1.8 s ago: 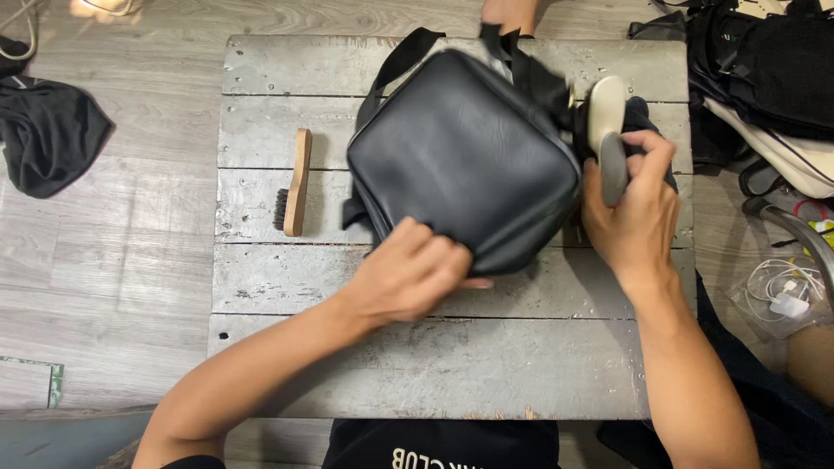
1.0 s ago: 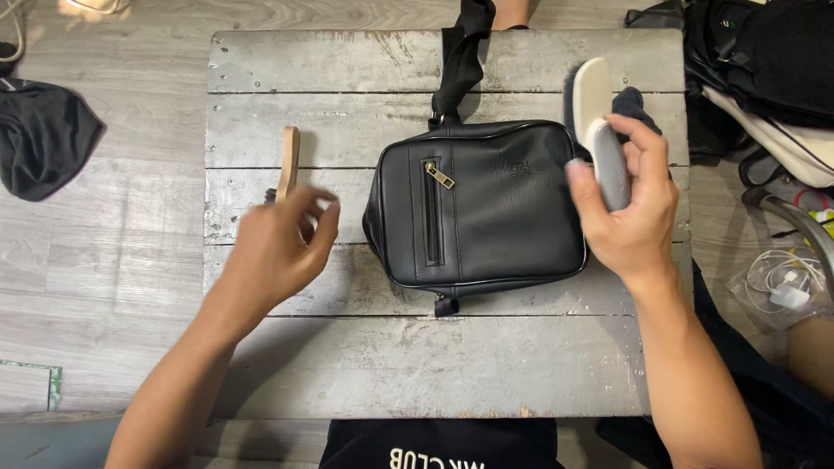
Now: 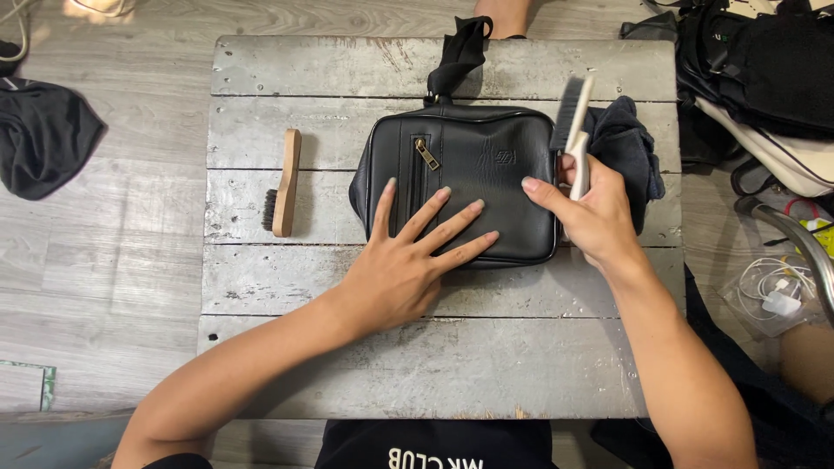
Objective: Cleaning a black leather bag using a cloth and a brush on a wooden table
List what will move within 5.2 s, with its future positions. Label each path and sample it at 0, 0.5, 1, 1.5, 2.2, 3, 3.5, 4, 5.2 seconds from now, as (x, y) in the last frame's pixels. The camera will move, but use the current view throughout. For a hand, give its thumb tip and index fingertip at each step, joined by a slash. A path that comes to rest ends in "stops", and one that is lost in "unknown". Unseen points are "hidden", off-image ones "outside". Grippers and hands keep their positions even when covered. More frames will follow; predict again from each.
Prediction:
black leather shoulder bag: (460, 185) (498, 144) (498, 166) (463, 180) (471, 176) (476, 179) (473, 180) (481, 173) (481, 171)
white and grey plastic brush: (575, 135) (659, 115) (633, 133) (574, 152) (563, 173) (480, 234) (523, 219) (466, 269) (505, 215)
left hand: (435, 278)/(496, 236) (387, 242)/(405, 221) (309, 87)/(332, 91) (464, 290)/(490, 215) (471, 141)/(457, 69) (422, 184)/(391, 116) (433, 296)/(404, 147) (444, 284)/(412, 145) (449, 283)/(414, 148)
right hand: (527, 183)/(542, 171) (602, 155)/(600, 149) (573, 172)/(614, 170) (553, 183)/(578, 172) (515, 246)/(565, 157) (490, 268)/(478, 225) (531, 254)/(520, 206) (482, 300)/(458, 255) (516, 245)/(508, 204)

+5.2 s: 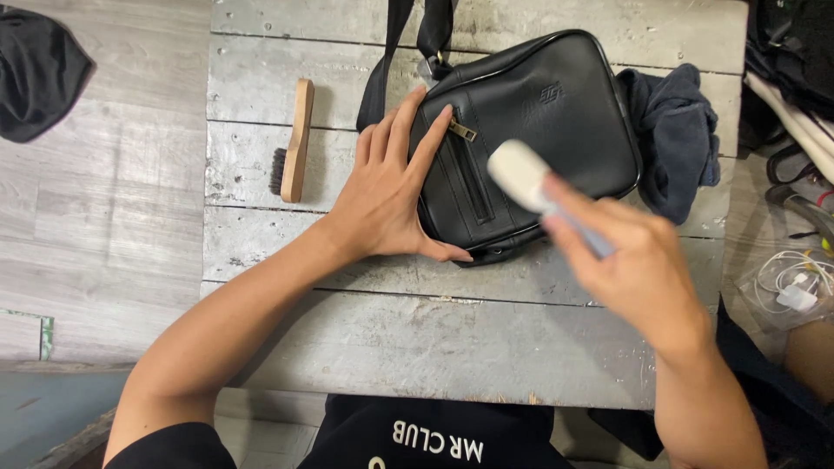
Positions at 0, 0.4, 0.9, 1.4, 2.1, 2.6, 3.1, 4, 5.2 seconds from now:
white and grey plastic brush: (545, 195) (565, 172) (481, 208) (494, 120) (486, 234) (555, 177) (541, 119) (449, 167) (569, 187)
left hand: (473, 266)/(448, 110) (463, 267)/(423, 95) (461, 269)/(417, 97) (449, 257)/(401, 83) (447, 259)/(403, 87) (448, 261)/(411, 92) (448, 259)/(410, 95) (447, 258)/(395, 82) (446, 259)/(407, 90)
right hand: (554, 230)/(551, 183) (568, 198)/(570, 158) (492, 241)/(472, 197) (496, 148)/(493, 103) (502, 261)/(470, 222) (567, 209)/(551, 168) (533, 146)/(539, 102) (456, 191)/(443, 152) (571, 216)/(566, 170)

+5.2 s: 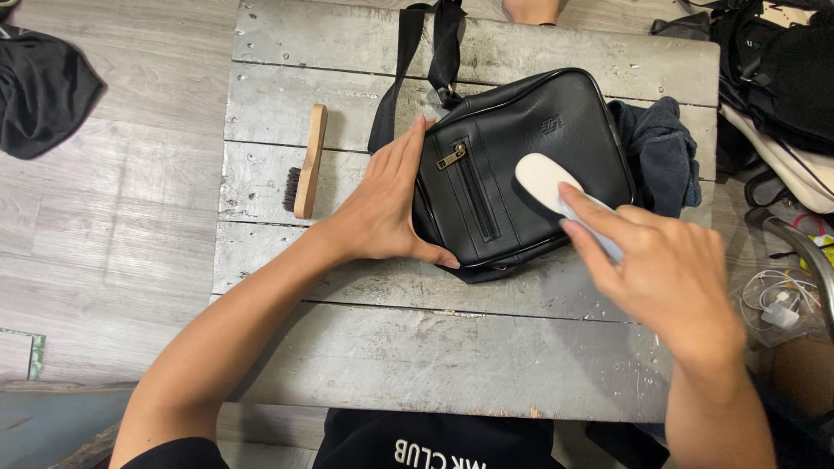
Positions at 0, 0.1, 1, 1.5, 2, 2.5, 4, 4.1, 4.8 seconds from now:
white and grey plastic brush: (568, 205) (509, 253) (609, 170) (534, 149) (554, 136) (489, 155) (553, 251) (621, 213) (559, 153)
right hand: (571, 231)/(566, 189) (516, 285)/(492, 252) (605, 197)/(610, 158) (530, 175)/(531, 138) (553, 155)/(561, 121) (487, 186)/(486, 144) (564, 280)/(548, 242) (622, 240)/(621, 198) (561, 174)/(563, 135)

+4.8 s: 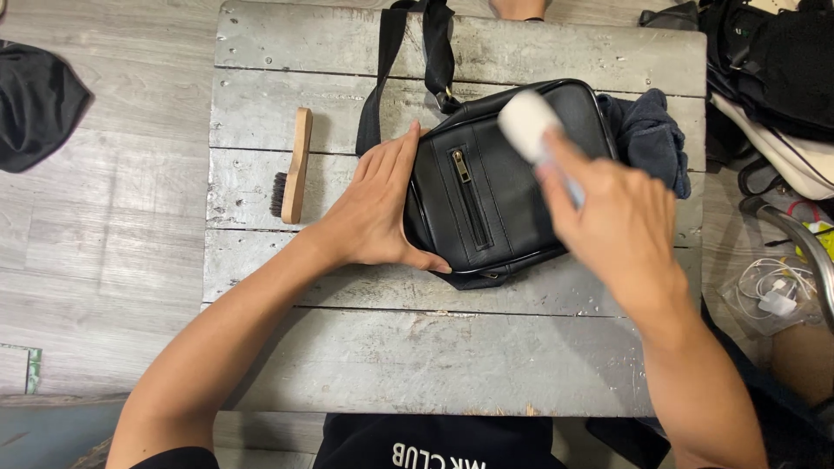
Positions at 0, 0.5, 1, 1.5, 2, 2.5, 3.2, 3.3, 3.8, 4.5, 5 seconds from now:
white and grey plastic brush: (543, 149) (457, 198) (508, 262) (547, 274) (520, 320) (538, 376) stops
small wooden brush: (294, 167) (294, 167) (294, 167) (294, 167) (307, 149) (295, 165) stops
dark blue-grey cloth: (649, 141) (649, 141) (649, 141) (649, 141) (649, 141) (642, 127) (485, 234) (552, 209) (480, 193) (558, 137) (484, 231)
left hand: (447, 277)/(416, 126) (447, 276)/(416, 124) (447, 278)/(416, 125) (437, 276)/(415, 118) (314, 143)/(291, 151) (468, 257)/(467, 157) (472, 290)/(444, 143) (475, 285)/(446, 139) (473, 287)/(433, 139) (476, 278)/(424, 132) (465, 279)/(413, 125)
right hand: (548, 170)/(549, 130) (462, 228)/(450, 186) (523, 288)/(497, 256) (560, 305)/(538, 261) (535, 346)/(537, 283) (603, 178)/(623, 115) (486, 277)/(467, 245) (554, 260)/(542, 220) (452, 206)/(437, 178) (527, 135)/(524, 106) (461, 248)/(450, 229)

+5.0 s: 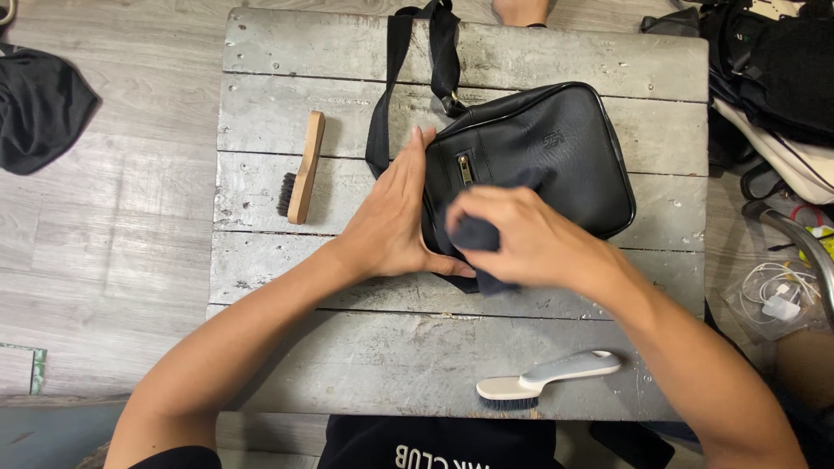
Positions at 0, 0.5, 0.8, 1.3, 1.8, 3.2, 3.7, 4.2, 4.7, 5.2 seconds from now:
white and grey plastic brush: (542, 378) (542, 378) (542, 378) (542, 378) (542, 378) (542, 378) (562, 375) (541, 366) (328, 195) (301, 135)
small wooden brush: (304, 168) (304, 168) (304, 168) (304, 168) (304, 168) (513, 237) (614, 140) (605, 142) stops
dark blue-grey cloth: (490, 234) (504, 201) (554, 132) (513, 134) (517, 166) (691, 145) stops
left hand: (470, 282)/(419, 130) (471, 280)/(426, 133) (472, 280)/(423, 132) (472, 283)/(425, 133) (477, 284)/(426, 131) (468, 258)/(466, 245) (538, 448)/(550, 367) (517, 352)/(511, 344) (305, 229)/(307, 195) (319, 175)/(285, 164)
right hand: (466, 252)/(455, 232) (485, 228)/(470, 208) (558, 119)/(550, 108) (484, 170)/(471, 160) (496, 197)/(480, 175) (488, 266)/(463, 256) (624, 171)/(628, 146) (619, 171)/(618, 147) (618, 165)/(613, 146) (614, 167)/(611, 148)

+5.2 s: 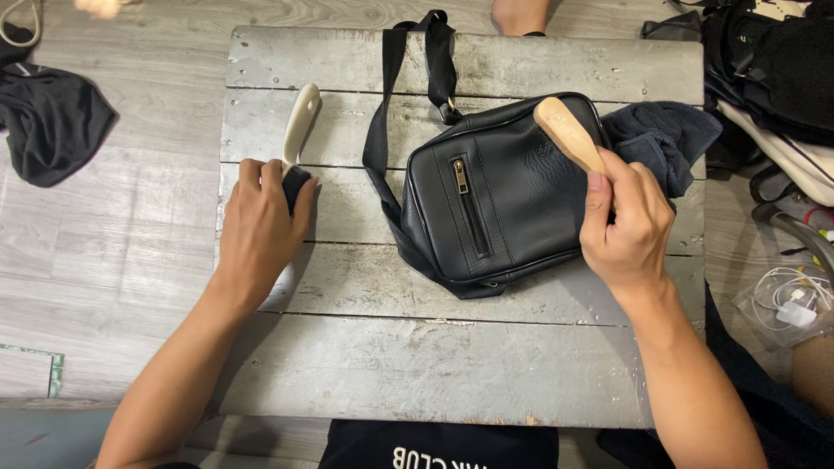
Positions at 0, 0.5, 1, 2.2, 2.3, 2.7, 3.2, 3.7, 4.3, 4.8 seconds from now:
black leather shoulder bag: (513, 190) (513, 190) (513, 187) (500, 169) stops
small wooden brush: (577, 143) (574, 156) (543, 194) (554, 198) (583, 188) (563, 200) (490, 245) (585, 204) (468, 257) (504, 222)
left hand: (314, 184)/(281, 174) (448, 251)/(443, 170) (464, 294)/(477, 185) (459, 273)/(459, 165) stops
right hand: (597, 172)/(594, 154) (584, 174)/(589, 153) (556, 220)/(546, 193) (572, 213)/(556, 168) (580, 209)/(594, 176) (571, 228)/(571, 178) (509, 270)/(482, 238) (589, 237)/(592, 187) (497, 281)/(462, 248) (519, 248)/(505, 212)

